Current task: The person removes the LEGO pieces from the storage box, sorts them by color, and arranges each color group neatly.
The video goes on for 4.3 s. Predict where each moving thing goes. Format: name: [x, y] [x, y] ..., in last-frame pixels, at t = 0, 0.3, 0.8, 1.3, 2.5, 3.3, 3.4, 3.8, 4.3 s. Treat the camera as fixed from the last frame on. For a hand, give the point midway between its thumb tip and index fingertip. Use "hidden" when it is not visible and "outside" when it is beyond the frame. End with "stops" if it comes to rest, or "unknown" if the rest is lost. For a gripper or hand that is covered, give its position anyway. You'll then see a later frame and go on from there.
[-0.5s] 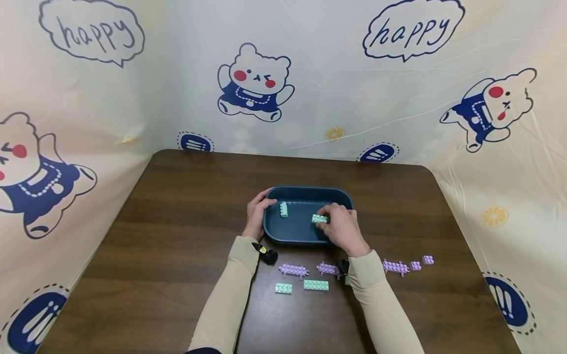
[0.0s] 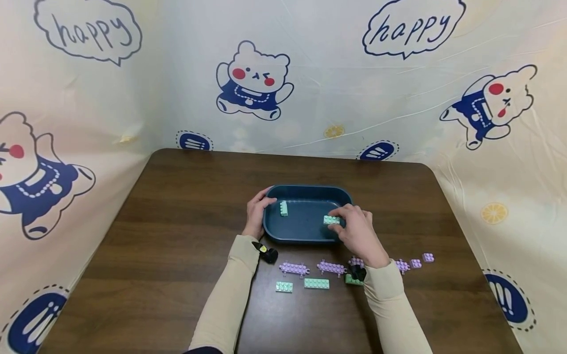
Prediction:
mint green LEGO brick: [331, 220] [341, 222] [348, 228] [356, 230] [389, 257] [397, 281] stops
right hand: [321, 224] [330, 226] [337, 231] [346, 233] [378, 260] [386, 283] stops

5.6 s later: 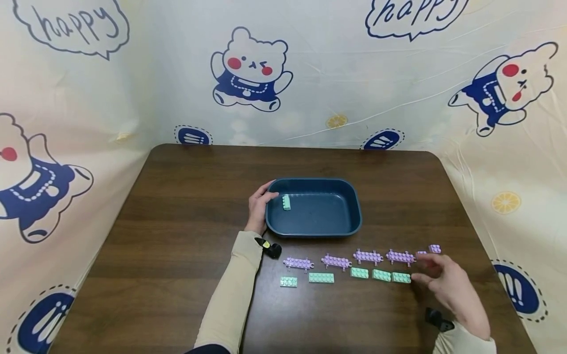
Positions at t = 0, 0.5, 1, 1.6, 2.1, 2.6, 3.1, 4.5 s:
mint green LEGO brick: [286, 202] [286, 202] [286, 202] [292, 203] [295, 204] [295, 205] [296, 206] [328, 205]
right hand: [404, 266] [327, 202] [288, 204] [283, 210] [285, 211] [288, 205] [288, 206] [321, 207]

